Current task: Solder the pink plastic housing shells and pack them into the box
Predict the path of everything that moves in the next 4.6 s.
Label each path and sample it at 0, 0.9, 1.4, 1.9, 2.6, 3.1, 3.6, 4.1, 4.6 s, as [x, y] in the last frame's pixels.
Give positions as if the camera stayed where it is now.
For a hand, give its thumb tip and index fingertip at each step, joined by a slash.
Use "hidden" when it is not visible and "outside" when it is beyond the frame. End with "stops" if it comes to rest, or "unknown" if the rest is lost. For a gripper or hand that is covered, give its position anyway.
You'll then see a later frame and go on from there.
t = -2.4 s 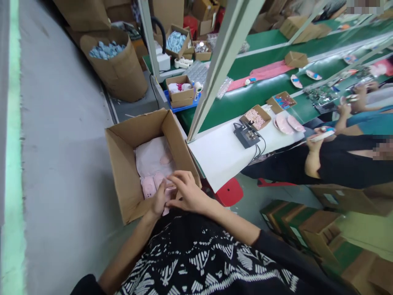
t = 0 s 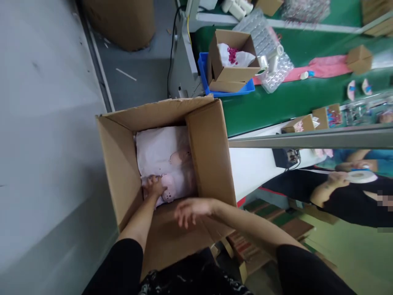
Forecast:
pink plastic housing shell: [168, 188] [207, 187] [265, 170] [269, 155] stops
pink plastic housing shell: [150, 187] [166, 197] [187, 185] [262, 174] [257, 161] stops
pink plastic housing shell: hidden hidden hidden [249, 163] [243, 168] stops
pink plastic housing shell: hidden hidden hidden hidden hidden [193, 186] [184, 176] [232, 203] [232, 170]
left hand: [167, 188]/[161, 179] [174, 185]/[170, 185] [190, 197]/[177, 193] [267, 185]/[263, 184] [261, 192]/[259, 187] [195, 184]/[191, 183] [188, 175]/[186, 176] [243, 224]/[230, 208] [203, 199]/[190, 195]
right hand: [181, 215]/[176, 216] [226, 185]/[226, 172] [277, 173]/[277, 171] [270, 162]/[256, 166] [262, 170]/[261, 167] [251, 227]/[251, 227] unknown

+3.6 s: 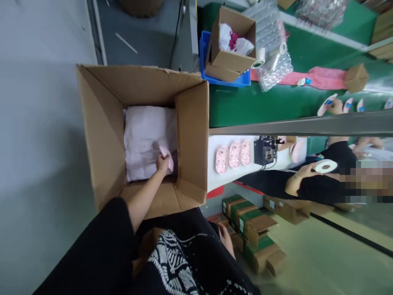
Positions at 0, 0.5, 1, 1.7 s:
pink plastic housing shell: [166, 156] [197, 178] [210, 157] [221, 147]
left hand: [170, 156]/[168, 156] [198, 190]/[194, 181] [174, 172]/[165, 169] [222, 153]/[217, 151]

